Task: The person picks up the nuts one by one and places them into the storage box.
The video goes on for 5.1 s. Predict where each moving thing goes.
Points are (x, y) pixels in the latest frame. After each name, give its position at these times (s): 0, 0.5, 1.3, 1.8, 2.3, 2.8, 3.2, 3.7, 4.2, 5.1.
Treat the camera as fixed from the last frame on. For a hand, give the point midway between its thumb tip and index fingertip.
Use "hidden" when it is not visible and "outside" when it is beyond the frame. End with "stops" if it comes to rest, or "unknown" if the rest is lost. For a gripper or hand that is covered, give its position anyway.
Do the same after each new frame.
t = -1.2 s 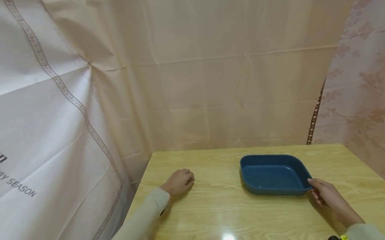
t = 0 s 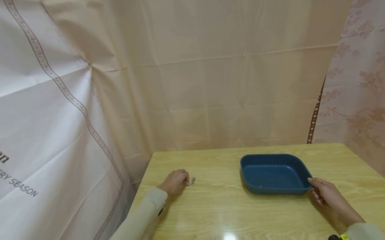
small silver metal nut: hidden (187, 184) (189, 183) (191, 181) (193, 179) (194, 177) (197, 176) (200, 175) (205, 174) (214, 173)
left hand: (190, 184) (189, 183) (190, 182) (192, 180) (194, 180) (197, 178) (200, 177) (203, 176) (208, 175) (218, 173)

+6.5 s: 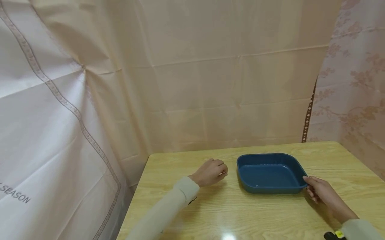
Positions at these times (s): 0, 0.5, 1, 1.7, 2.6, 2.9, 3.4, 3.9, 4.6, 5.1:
small silver metal nut: (224, 173) (228, 172) (233, 172) (240, 174) hidden hidden hidden hidden hidden hidden
left hand: (227, 174) (231, 173) (236, 173) (243, 175) (252, 180) (254, 181) (253, 181) (245, 178) (223, 178) (207, 184)

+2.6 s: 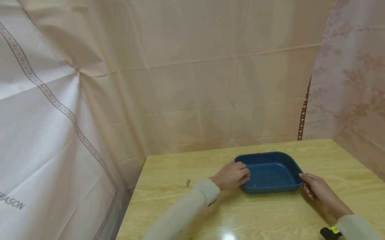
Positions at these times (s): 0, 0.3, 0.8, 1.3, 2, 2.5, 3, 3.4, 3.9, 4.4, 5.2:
left hand: (249, 179) (251, 181) (250, 180) (242, 178) (221, 178) (205, 184) (195, 188) (193, 187) (188, 187) stops

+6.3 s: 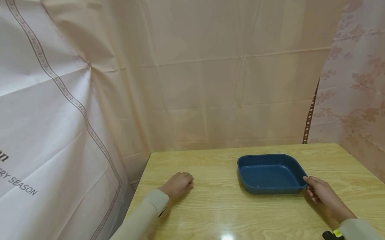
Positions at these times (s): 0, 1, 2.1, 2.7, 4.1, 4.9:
small silver metal nut: (190, 183) (192, 184) (193, 184) (196, 182) (205, 180) (210, 179)
left hand: (193, 185) (194, 185) (194, 185) (198, 182) (207, 180) (212, 179)

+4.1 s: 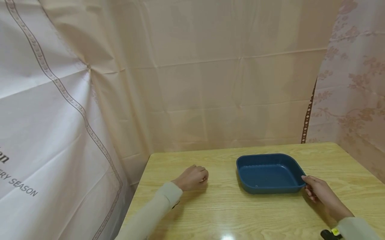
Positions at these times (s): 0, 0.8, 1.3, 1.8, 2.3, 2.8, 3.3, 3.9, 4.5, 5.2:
small silver metal nut: (204, 180) (209, 179) (211, 179) (215, 178) (218, 177) (223, 177) (225, 176) (229, 175) (235, 176) hidden
left hand: (206, 180) (211, 179) (213, 178) (216, 178) (221, 177) (226, 177) (227, 177) (232, 175) (238, 175) (248, 177)

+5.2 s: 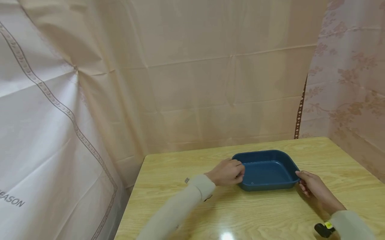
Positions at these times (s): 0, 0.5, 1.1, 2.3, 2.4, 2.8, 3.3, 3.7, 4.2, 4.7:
left hand: (243, 176) (249, 177) (253, 178) (255, 179) (252, 177) (236, 173) (209, 174) (194, 177) (187, 180) (187, 182)

